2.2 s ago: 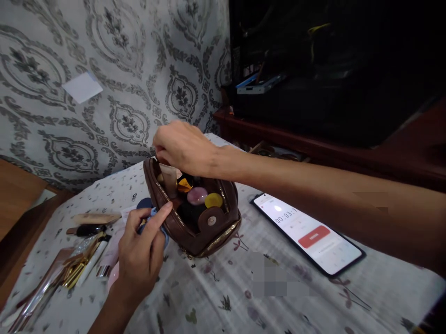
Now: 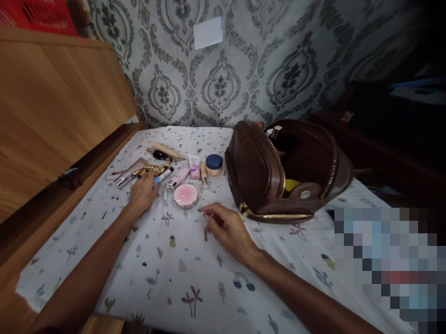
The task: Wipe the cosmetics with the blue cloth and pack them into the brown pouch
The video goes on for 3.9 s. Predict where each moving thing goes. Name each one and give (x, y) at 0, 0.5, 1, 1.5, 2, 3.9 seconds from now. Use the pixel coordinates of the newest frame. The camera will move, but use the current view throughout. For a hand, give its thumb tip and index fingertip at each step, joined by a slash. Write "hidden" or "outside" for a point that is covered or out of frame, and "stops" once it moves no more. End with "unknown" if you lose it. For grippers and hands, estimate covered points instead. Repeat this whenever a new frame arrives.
blue cloth: (144, 183) (171, 197) (166, 203) (169, 202) (192, 214) (239, 203)
slim white tube with black cap: (162, 176) (196, 201) (194, 205) (195, 205) (199, 210) (390, 182)
left hand: (158, 182)/(158, 176) (181, 202)/(183, 197) (183, 202)/(184, 200) (181, 196)/(182, 196) (193, 212)/(191, 206) (250, 175)/(246, 170)
right hand: (206, 216)/(199, 215) (213, 200)/(209, 197) (209, 208)/(208, 202) (211, 204)/(212, 212) (209, 209)/(211, 213) outside

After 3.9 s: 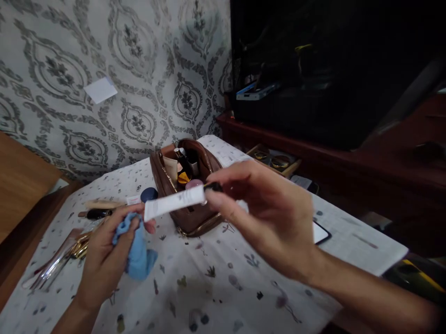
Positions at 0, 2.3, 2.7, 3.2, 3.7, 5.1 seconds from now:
blue cloth: (137, 250) (168, 218) (164, 229) (115, 230) (132, 225) (94, 275)
beige concealer tube with silver cap: (144, 211) (144, 211) (144, 211) (144, 211) hidden (137, 244)
left hand: (136, 219)/(143, 209) (162, 217)/(179, 198) (159, 231)/(167, 209) (121, 208)/(126, 208) (134, 226)/(132, 219) (100, 244)/(102, 253)
right hand: (203, 192)/(203, 187) (166, 153)/(159, 156) (147, 153)/(168, 172) (149, 244)/(147, 247) (146, 231)/(142, 233) (127, 257)/(140, 245)

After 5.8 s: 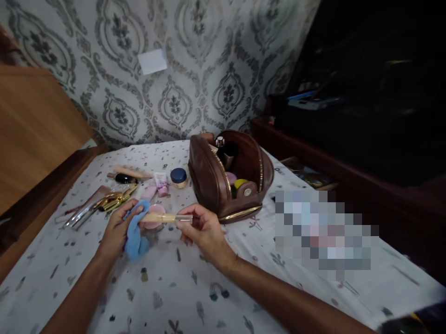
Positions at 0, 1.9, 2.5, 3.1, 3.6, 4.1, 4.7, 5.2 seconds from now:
blue cloth: (136, 233) (212, 220) (220, 207) (218, 206) (218, 206) (223, 207) (218, 207) (218, 207)
beige concealer tube with silver cap: (164, 218) (313, 172) (221, 148) (222, 143) (223, 139) (226, 148) hidden hidden
left hand: (145, 205)/(140, 213) (219, 203)/(215, 190) (211, 202)/(236, 182) (210, 204)/(232, 184) (211, 204)/(230, 184) (216, 204)/(235, 184) (215, 206)/(229, 185) (215, 206)/(228, 185)
right hand: (171, 223)/(180, 217) (351, 167)/(357, 157) (229, 151)/(229, 148) (210, 148)/(204, 148) (236, 120)/(227, 125) (243, 141)/(238, 148) (204, 139)/(193, 119) (201, 135)/(198, 132)

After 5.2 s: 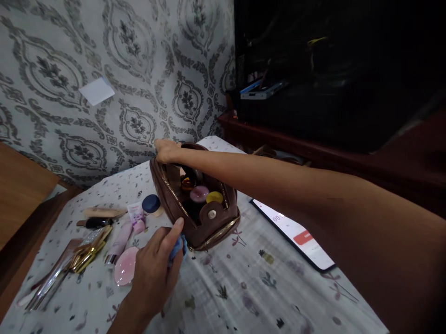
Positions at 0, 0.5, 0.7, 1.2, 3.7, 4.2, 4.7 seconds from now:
right hand: (160, 157)/(157, 154) (166, 164)/(158, 156) stops

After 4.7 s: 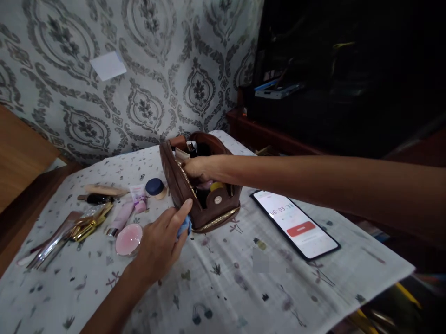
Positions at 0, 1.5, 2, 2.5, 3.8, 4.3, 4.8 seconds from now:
beige concealer tube with silver cap: hidden (197, 152) hidden hidden hidden (183, 157) (180, 157)
right hand: (177, 184)/(177, 188) (202, 160)/(195, 160) unknown

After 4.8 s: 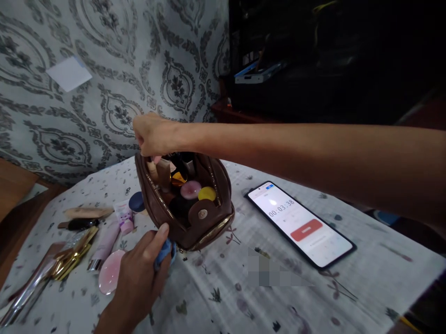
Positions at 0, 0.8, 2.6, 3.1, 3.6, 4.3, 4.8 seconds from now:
blue cloth: (165, 251) (167, 252) (165, 253) (169, 255) (108, 262) (90, 269) hidden
beige concealer tube with silver cap: (153, 169) hidden (159, 161) hidden hidden hidden (152, 169)
left hand: (164, 247)/(169, 224) (166, 250)/(168, 223) (164, 250)/(169, 221) (162, 253)/(173, 219) (108, 242)/(105, 219) (101, 253)/(101, 247) unknown

